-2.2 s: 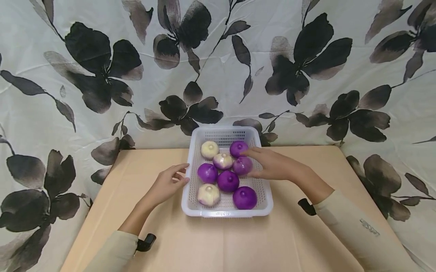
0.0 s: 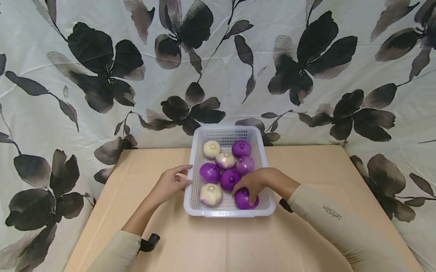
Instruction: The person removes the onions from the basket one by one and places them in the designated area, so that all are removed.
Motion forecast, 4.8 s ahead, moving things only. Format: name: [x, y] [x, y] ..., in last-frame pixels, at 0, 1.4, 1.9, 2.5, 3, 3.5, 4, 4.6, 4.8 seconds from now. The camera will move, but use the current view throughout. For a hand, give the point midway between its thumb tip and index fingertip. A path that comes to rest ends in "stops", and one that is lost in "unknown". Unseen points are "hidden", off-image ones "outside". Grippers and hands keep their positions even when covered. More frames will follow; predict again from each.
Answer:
purple onion: [246, 199] [250, 182] [258, 163] [274, 147] [283, 142] [280, 150] [278, 152] stops
right hand: [242, 202] [245, 184] [252, 165] [269, 147] [280, 139] [280, 146] [278, 148] stops

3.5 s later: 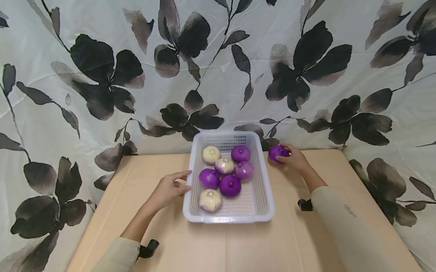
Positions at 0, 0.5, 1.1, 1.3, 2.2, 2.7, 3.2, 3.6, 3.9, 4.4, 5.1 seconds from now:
right hand: [278, 151] [277, 153] [275, 153] [275, 153] [275, 153] [275, 150] [267, 154] [250, 161] [233, 170] [213, 185] [205, 196]

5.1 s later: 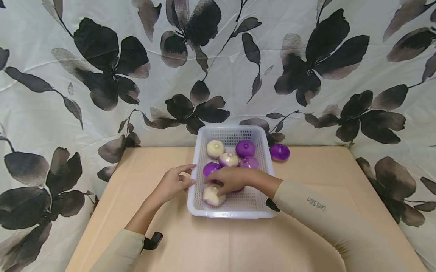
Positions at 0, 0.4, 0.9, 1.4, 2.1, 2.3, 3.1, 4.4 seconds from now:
white onion with purple streaks: [214, 195] [214, 195] [214, 199] [215, 200] [214, 200] [215, 199] [220, 194] [268, 151]
right hand: [211, 192] [211, 194] [212, 198] [210, 201] [210, 204] [211, 203] [215, 198] [266, 149]

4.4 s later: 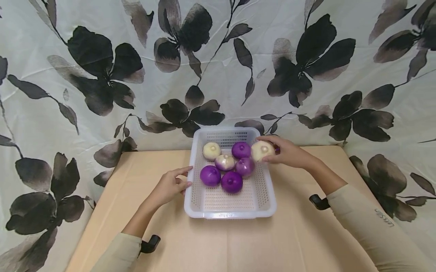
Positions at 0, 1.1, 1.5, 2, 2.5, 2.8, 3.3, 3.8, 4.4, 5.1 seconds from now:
white onion with purple streaks: [262, 152] [300, 145] [303, 151] [299, 153] stops
right hand: [260, 150] [301, 140] [305, 147] [302, 149] [304, 149] [302, 149] [303, 150] [303, 150] [303, 150] [302, 143]

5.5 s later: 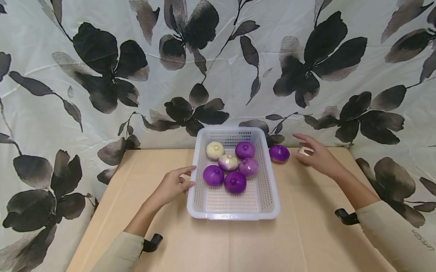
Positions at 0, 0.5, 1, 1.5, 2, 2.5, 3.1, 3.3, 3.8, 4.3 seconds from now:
right hand: [293, 144] [268, 153] [244, 164] [232, 178] [232, 181] [231, 185] [229, 190] [229, 191] [230, 190] [237, 183]

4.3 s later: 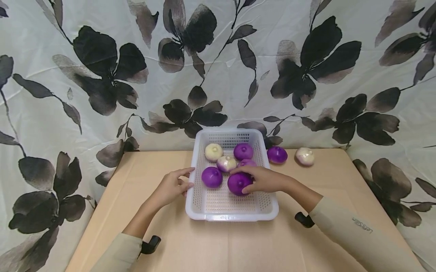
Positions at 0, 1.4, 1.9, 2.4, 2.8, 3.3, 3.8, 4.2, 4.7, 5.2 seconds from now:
dark purple onion: [240, 184] [306, 147] [323, 139] [331, 147] [333, 154] stops
right hand: [235, 184] [306, 142] [324, 133] [334, 141] [339, 148] [338, 152] [339, 152] [338, 152] [339, 144] [317, 138]

